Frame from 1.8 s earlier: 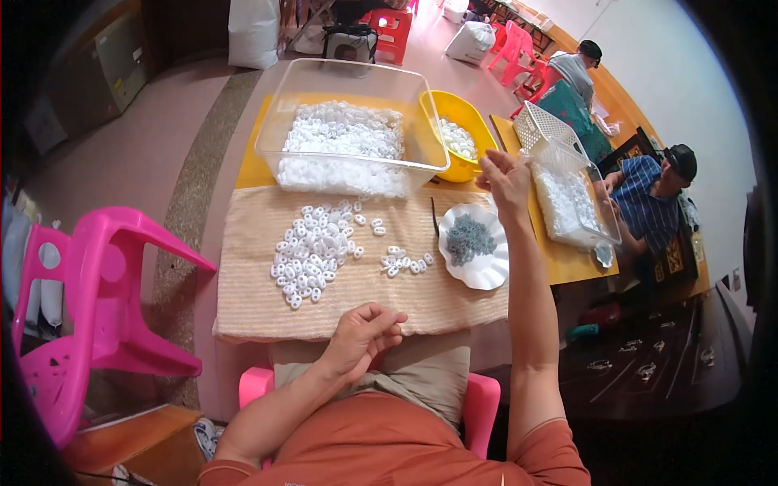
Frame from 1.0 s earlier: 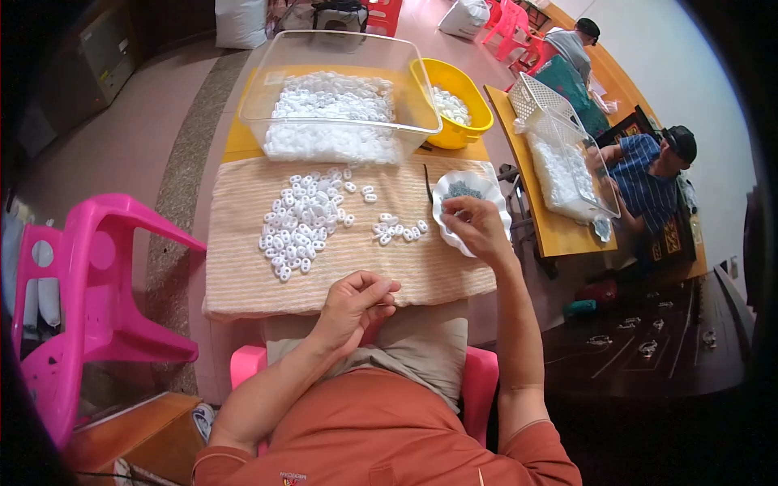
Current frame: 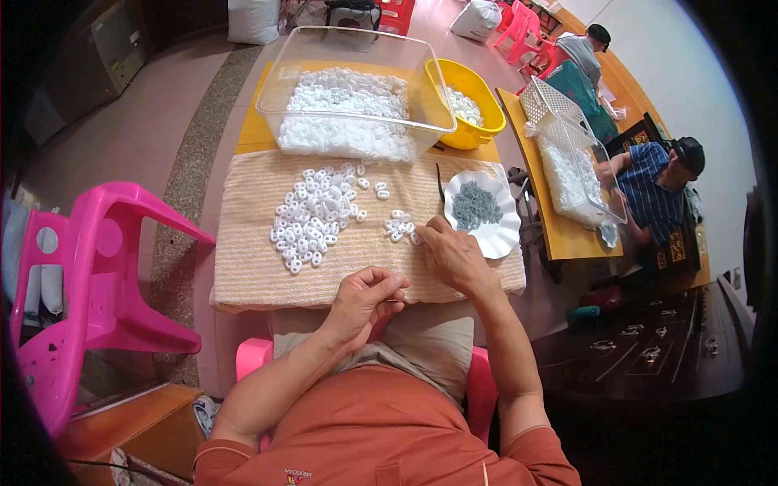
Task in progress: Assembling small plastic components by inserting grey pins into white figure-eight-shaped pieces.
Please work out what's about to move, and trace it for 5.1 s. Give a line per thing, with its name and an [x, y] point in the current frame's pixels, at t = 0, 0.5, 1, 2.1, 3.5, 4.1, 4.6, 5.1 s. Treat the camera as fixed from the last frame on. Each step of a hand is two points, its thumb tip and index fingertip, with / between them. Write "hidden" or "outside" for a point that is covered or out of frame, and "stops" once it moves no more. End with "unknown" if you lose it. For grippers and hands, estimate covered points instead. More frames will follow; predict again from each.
left hand: [394, 277]/[397, 281] [394, 278]/[396, 281] [394, 277]/[397, 279] [397, 282]/[397, 277] [399, 288]/[402, 277] stops
right hand: [430, 246]/[424, 233] [420, 242]/[417, 227] [393, 237]/[392, 231] [409, 274]/[401, 273] [484, 225]/[485, 217] [486, 227]/[480, 222] stops

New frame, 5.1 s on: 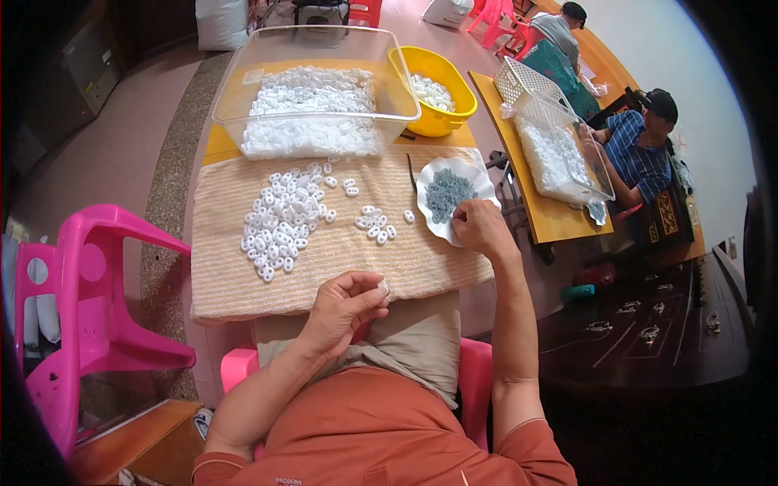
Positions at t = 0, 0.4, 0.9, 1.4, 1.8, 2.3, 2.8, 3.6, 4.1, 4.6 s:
right hand: [459, 218]/[460, 216] [461, 221]/[463, 218] [457, 217]/[457, 215] [459, 217]/[458, 216] [460, 219]/[459, 217] [456, 225]/[455, 224] [461, 227]/[460, 222] [390, 271]/[387, 273] [384, 277]/[379, 279] [384, 278]/[380, 281]

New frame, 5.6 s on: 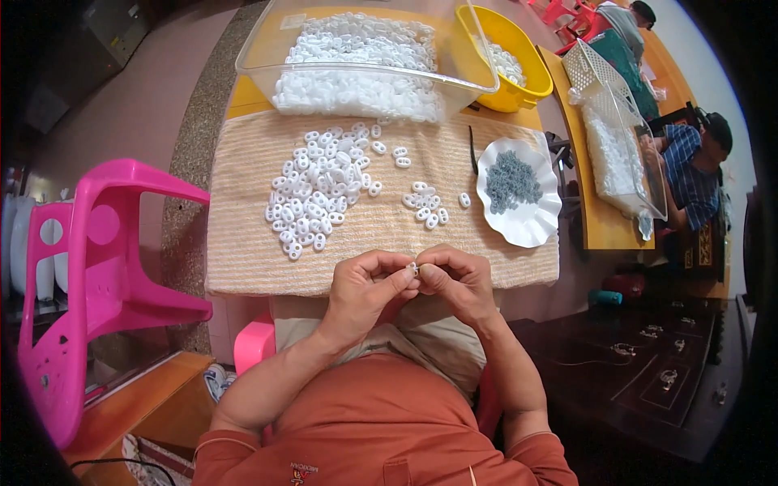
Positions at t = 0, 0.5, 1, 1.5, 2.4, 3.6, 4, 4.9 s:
white figure-eight plastic shell: [442, 215] [444, 215] hidden hidden [430, 262] [429, 263] [431, 264] [423, 268]
right hand: [428, 267]/[418, 267] [454, 226]/[454, 213] [445, 224]/[447, 218] [447, 237]/[448, 225] [435, 269]/[427, 250] [434, 273]/[423, 249] [435, 272]/[423, 249] [428, 279]/[416, 254]

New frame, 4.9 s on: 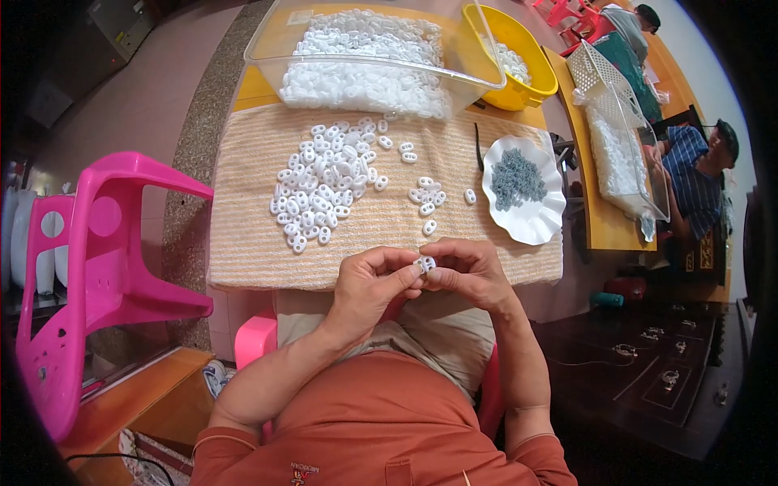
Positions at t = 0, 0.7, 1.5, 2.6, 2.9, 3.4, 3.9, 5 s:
white figure-eight plastic shell: [428, 264] [426, 262] [426, 265] [425, 276] [425, 271] [442, 252] hidden hidden
right hand: [432, 274]/[421, 250] [432, 274]/[421, 249] [430, 274]/[421, 252] [423, 290]/[416, 267] [425, 284]/[418, 261] [442, 254]/[443, 244] [557, 77]/[559, 72] [443, 209]/[445, 196]

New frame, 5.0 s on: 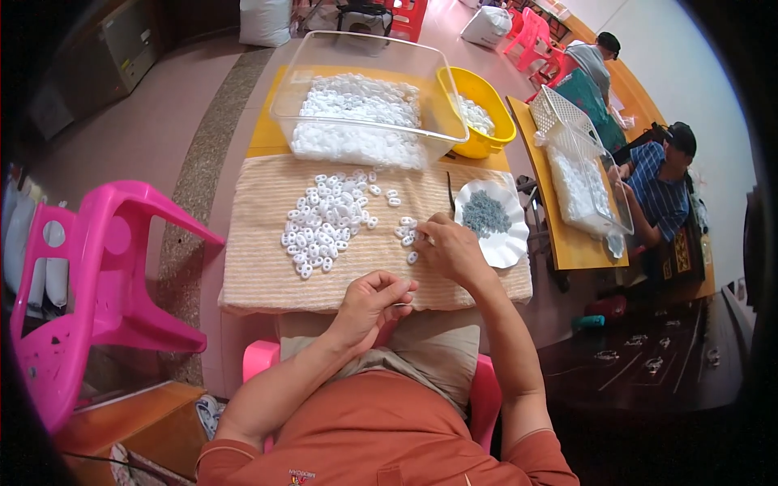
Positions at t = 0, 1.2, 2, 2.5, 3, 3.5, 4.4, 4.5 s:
small white plastic insert: hidden [420, 237] [408, 292] [411, 290] [413, 288] hidden hidden hidden
right hand: [422, 243]/[423, 232] [423, 245]/[422, 242] [412, 284]/[409, 281] [416, 286]/[413, 287] [482, 252]/[483, 247] [494, 239]/[494, 229] [492, 233]/[492, 224] [493, 233]/[492, 224]

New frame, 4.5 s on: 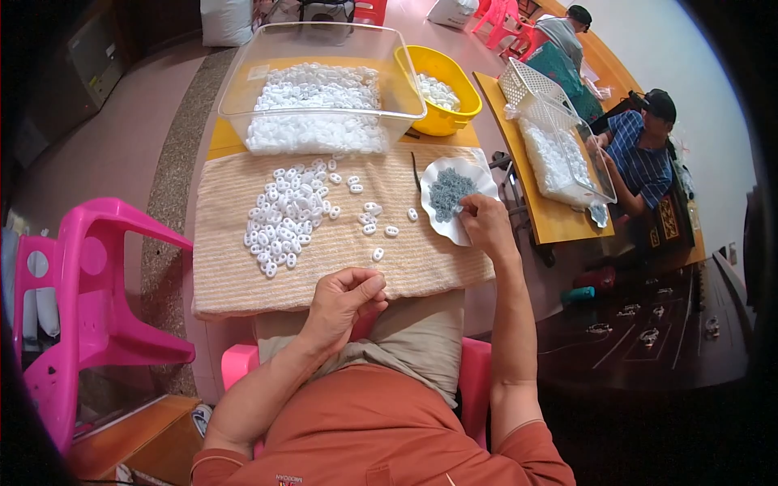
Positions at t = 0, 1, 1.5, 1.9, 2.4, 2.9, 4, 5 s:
right hand: [467, 212]/[466, 203] [462, 223]/[461, 216] [462, 221]/[462, 216] [463, 228]/[462, 221] [466, 222]/[466, 214] [475, 215]/[477, 208] [472, 227]/[469, 221] [439, 247]/[435, 242]

